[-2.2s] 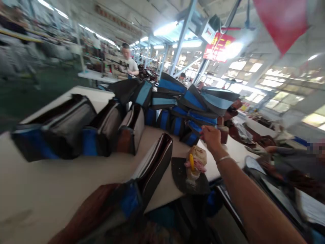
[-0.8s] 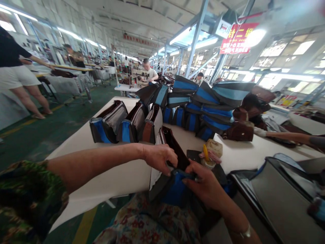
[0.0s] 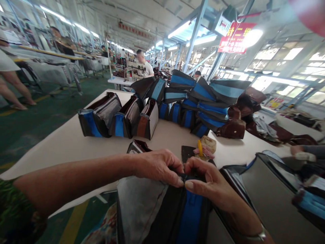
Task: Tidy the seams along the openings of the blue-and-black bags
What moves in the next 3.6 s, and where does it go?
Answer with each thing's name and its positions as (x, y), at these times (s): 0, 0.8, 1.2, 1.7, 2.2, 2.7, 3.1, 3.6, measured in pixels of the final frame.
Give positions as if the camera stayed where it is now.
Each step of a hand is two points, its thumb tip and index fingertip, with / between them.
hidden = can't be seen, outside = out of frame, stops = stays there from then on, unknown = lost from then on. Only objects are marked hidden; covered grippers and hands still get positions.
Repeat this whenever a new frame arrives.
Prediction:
black bag with royal-blue stripe: (165, 200) (164, 200) (163, 202) (167, 209) (175, 215) (155, 157) (148, 172) (152, 161)
left hand: (184, 189)/(180, 185) (180, 183)/(179, 185) (186, 174)/(177, 186) (181, 198)/(179, 198) (175, 193)/(178, 199) (163, 213)/(159, 189) outside/(150, 205) (169, 216)/(156, 204)
right hand: (186, 185)/(188, 179) (185, 182)/(186, 180) (189, 187)/(182, 191) (203, 175)/(195, 183) (194, 195)/(200, 200) (168, 179)/(172, 179) (167, 213)/(172, 197) (169, 205)/(170, 191)

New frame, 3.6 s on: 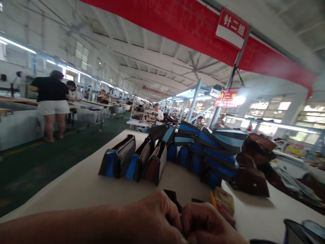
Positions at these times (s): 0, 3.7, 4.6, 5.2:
black bag with royal-blue stripe: (174, 202) (204, 217) outside outside
left hand: outside outside outside (180, 170)/(171, 198)
right hand: outside/(189, 238) outside (204, 241)/outside (189, 230)/(205, 243)

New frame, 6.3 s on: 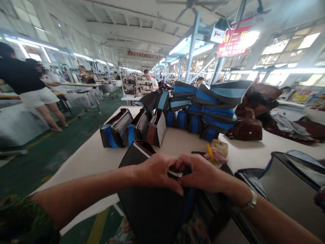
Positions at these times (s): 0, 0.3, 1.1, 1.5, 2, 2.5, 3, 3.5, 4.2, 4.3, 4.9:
black bag with royal-blue stripe: (155, 197) (146, 211) (139, 223) (142, 222) (135, 227) (140, 235) (144, 235) (129, 226) (120, 236) (120, 236) (119, 239)
left hand: (186, 198)/(181, 174) (166, 207)/(170, 182) (164, 215)/(162, 204) (160, 209)/(162, 203) (164, 208)/(157, 212) (161, 224)/(157, 226) (159, 219)/(156, 218) (129, 209)/(132, 205) (138, 232)/(141, 218) (139, 231)/(140, 217) (133, 223)/(137, 219)
right hand: (180, 184)/(178, 172) (179, 208)/(179, 185) (165, 209)/(171, 201) (167, 201)/(170, 201) (169, 210)/(162, 217) (176, 200)/(181, 216) (175, 214)/(178, 216) (160, 210)/(164, 211) (155, 207)/(147, 211) (155, 209)/(144, 213) (148, 199)/(150, 207)

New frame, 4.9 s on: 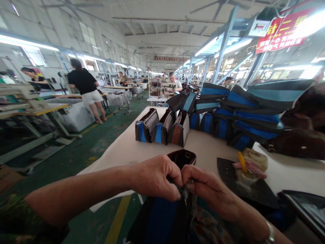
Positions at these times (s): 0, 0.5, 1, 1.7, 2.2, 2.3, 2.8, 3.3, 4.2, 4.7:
black bag with royal-blue stripe: (168, 207) (168, 208) (167, 205) (169, 209) (170, 209) (169, 209) (169, 216) (173, 213) (178, 217) (178, 217)
left hand: (177, 199)/(179, 198) (174, 195)/(178, 197) (182, 187)/(175, 194) (190, 199)/(172, 197) (190, 198)/(171, 195) (190, 201)/(175, 198) (178, 200)/(182, 209) unknown
right hand: (189, 183)/(191, 190) (189, 193)/(188, 190) (196, 195)/(184, 195) (200, 201)/(188, 198) (201, 199)/(187, 199) (200, 197)/(188, 196) (204, 197)/(193, 191) (191, 198)/(199, 211) (185, 192)/(198, 201) (185, 192)/(198, 207)

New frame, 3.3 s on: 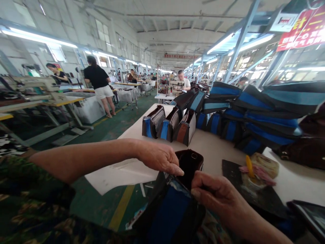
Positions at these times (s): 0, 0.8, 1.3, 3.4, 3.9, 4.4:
black bag with royal-blue stripe: (174, 202) (178, 206) (179, 206) (191, 171) (192, 173) (194, 172)
right hand: (192, 191)/(199, 204) (187, 185)/(199, 195) (187, 185)/(198, 200) unknown

